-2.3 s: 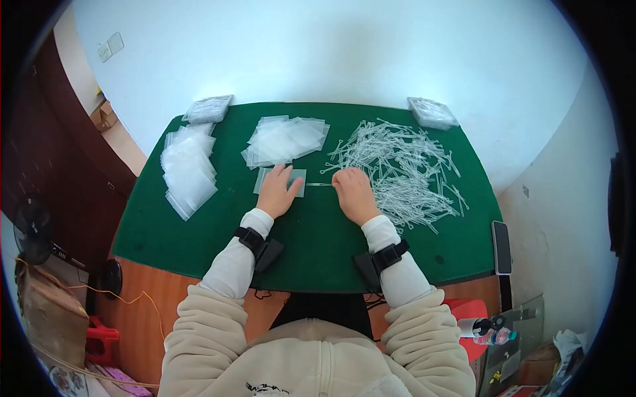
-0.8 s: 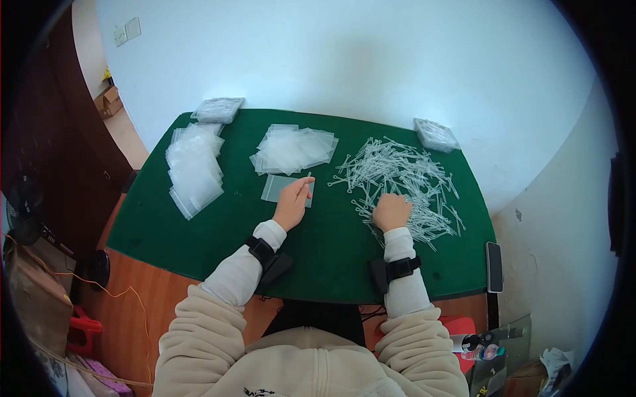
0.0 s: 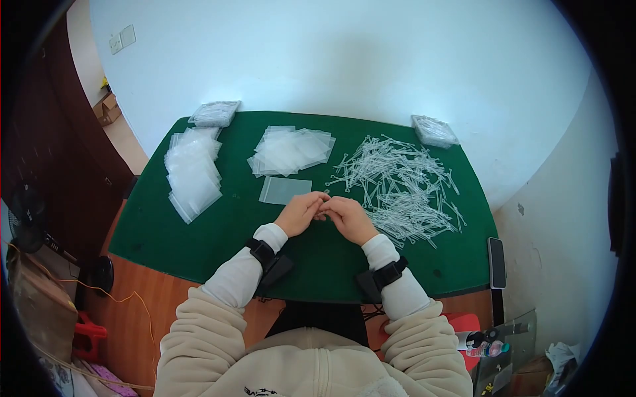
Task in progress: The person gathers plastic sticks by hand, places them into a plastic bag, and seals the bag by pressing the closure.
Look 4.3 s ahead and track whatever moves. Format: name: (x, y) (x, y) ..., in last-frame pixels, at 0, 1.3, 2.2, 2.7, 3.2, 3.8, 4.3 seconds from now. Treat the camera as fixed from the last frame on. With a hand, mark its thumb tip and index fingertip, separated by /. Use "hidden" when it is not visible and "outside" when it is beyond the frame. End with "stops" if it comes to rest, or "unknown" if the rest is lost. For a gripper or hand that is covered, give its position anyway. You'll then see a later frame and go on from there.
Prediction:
bundle of clear plastic sticks: (323, 202) (326, 202) (306, 186) (307, 187) (327, 206) (314, 189) (307, 187)
left hand: (318, 198)/(325, 196) (327, 204)/(335, 213) (308, 186)/(317, 189) (308, 187)/(317, 192) (328, 205)/(337, 214) (315, 191)/(325, 196) (308, 187)/(316, 191)
right hand: (328, 211)/(323, 208) (337, 201)/(337, 193) (358, 205)/(355, 204) (345, 193)/(345, 194) (338, 198)/(339, 197) (352, 193)/(350, 192) (355, 208)/(357, 209)

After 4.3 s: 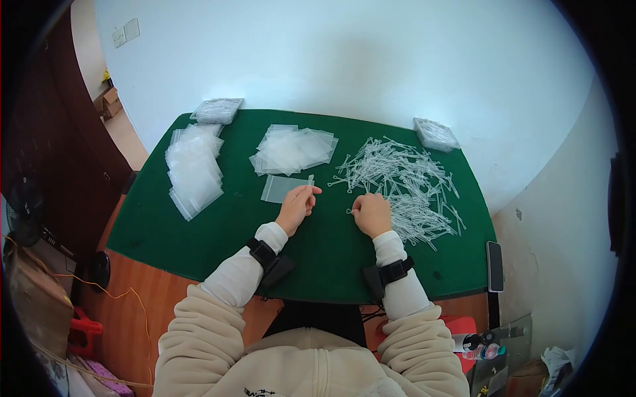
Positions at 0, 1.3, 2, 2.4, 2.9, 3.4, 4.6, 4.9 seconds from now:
bundle of clear plastic sticks: (310, 187) (323, 193) (324, 193) (320, 190) (325, 188) (327, 190) (327, 191) (322, 186)
pile of clear plastic sticks: (400, 189) (401, 188) (397, 178) (394, 178) (392, 184) (389, 182) (377, 176) (372, 180)
left hand: (311, 187)/(319, 191) (325, 198)/(333, 204) (324, 196)/(332, 202) (321, 195)/(329, 201) (324, 195)/(334, 198) (326, 196)/(336, 201) (326, 196)/(336, 201) (321, 192)/(331, 197)
right hand: (357, 209)/(358, 210) (369, 231)/(370, 196) (381, 196)/(398, 175) (381, 202)/(393, 184) (431, 165)/(436, 160) (405, 165)/(407, 156) (379, 144)/(367, 129) (385, 155)/(368, 149)

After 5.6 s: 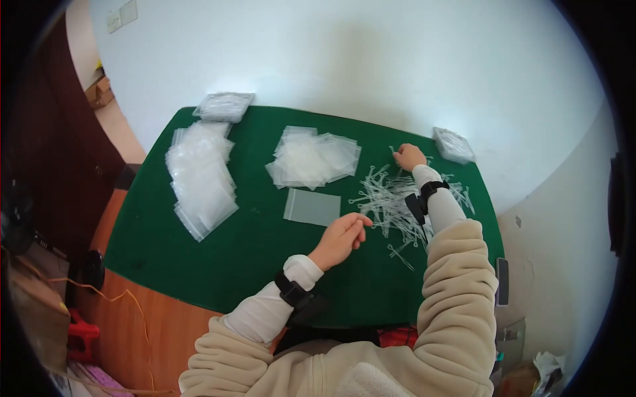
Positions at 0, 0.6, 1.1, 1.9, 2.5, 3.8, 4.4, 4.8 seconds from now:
pile of clear plastic sticks: (406, 202) (404, 204) (403, 202) (410, 208) (410, 208) (410, 208) (408, 206) (417, 211)
right hand: (397, 156)/(399, 155) (405, 168)/(413, 170) (394, 164)/(403, 165) (426, 178)/(426, 182) (429, 165)/(421, 156) (465, 192)/(465, 188) (437, 187)/(436, 179) (465, 222)/(466, 209)

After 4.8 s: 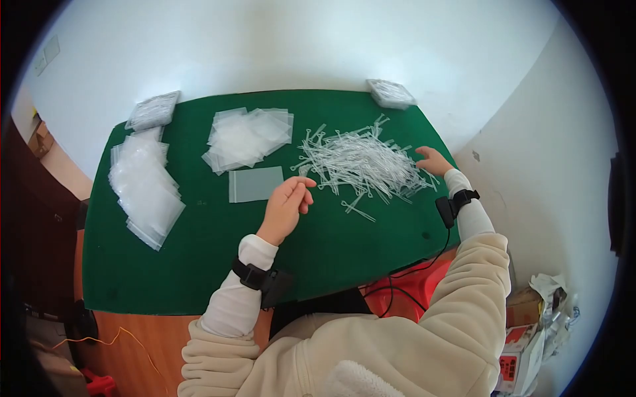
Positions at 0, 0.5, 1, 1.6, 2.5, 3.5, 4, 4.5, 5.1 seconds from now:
bundle of clear plastic sticks: (302, 177) (299, 175) (267, 178) (259, 176) (275, 181) stops
clear plastic stick: hidden hidden hidden hidden hidden (394, 119) (475, 66) (521, 70) (466, 93)
left hand: (303, 184)/(315, 187) (299, 183)/(311, 185) (256, 165)/(268, 160) (248, 165)/(256, 157) (269, 172)/(281, 169) stops
right hand: (417, 163)/(415, 150) (418, 180)/(430, 163) (399, 184)/(411, 166) (395, 178)/(401, 160) (356, 195)/(353, 159) (413, 133)/(410, 130) (492, 89)/(492, 83) (509, 84)/(499, 86) (454, 106)/(451, 103)

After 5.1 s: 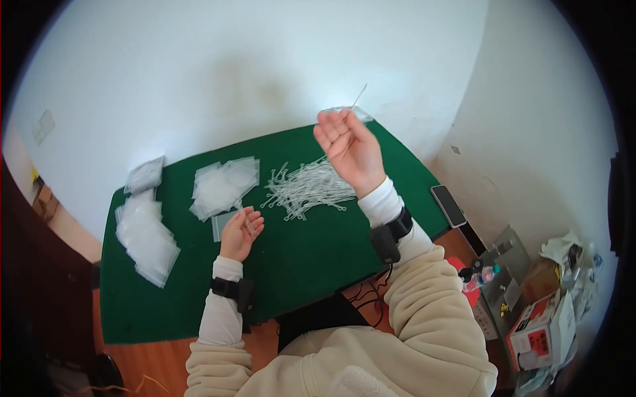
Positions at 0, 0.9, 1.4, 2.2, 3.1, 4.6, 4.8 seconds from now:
bundle of clear plastic sticks: (245, 218) (250, 218) (261, 220) (267, 225) (241, 213) (249, 213) (242, 212)
clear plastic stick: (357, 99) (272, 210) (267, 215) hidden hidden hidden hidden
left hand: (240, 211)/(250, 209) (249, 214)/(258, 214) (261, 217)/(270, 220) (266, 219)/(277, 224) (243, 211)/(252, 210) (252, 214)/(260, 214) (243, 212)/(252, 211)
right hand: (352, 115)/(343, 115) (271, 218)/(272, 190) (270, 224)/(264, 202) (271, 220)/(265, 206) (285, 199)/(278, 185) (290, 193)/(287, 189) (280, 206)/(277, 202)

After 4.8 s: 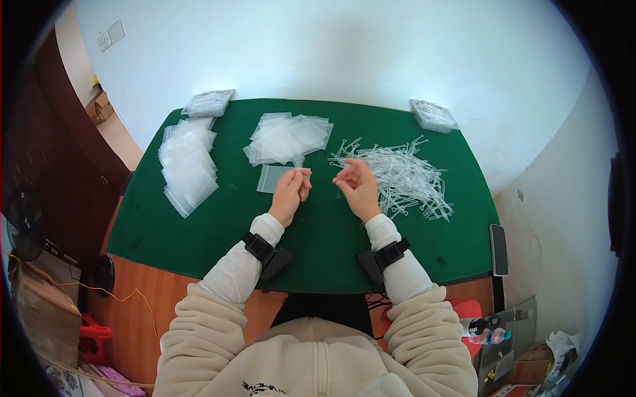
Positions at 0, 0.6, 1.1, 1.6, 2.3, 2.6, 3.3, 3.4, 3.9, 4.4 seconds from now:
bundle of clear plastic sticks: (298, 171) (307, 177) (323, 188) (322, 186) (323, 187) (323, 185) (323, 183) (320, 181) (316, 177) (308, 174)
clear plastic stick: (340, 179) (316, 193) (329, 183) hidden hidden hidden hidden hidden hidden hidden
left hand: (299, 172)/(309, 173) (304, 176)/(312, 179) (322, 189)/(331, 196) (321, 189)/(330, 194) (324, 194)/(330, 197) (323, 191)/(331, 196) (322, 188)/(331, 194) (320, 186)/(329, 191) (317, 183)/(325, 187) (309, 178)/(317, 183)
right hand: (341, 180)/(340, 174) (325, 196)/(324, 192) (331, 189)/(336, 172) (332, 187)/(333, 176) (330, 188)/(332, 179) (333, 183)/(335, 176) (337, 179)/(336, 179) (342, 179)/(344, 176) (356, 188)/(356, 183) (354, 186)/(354, 183)

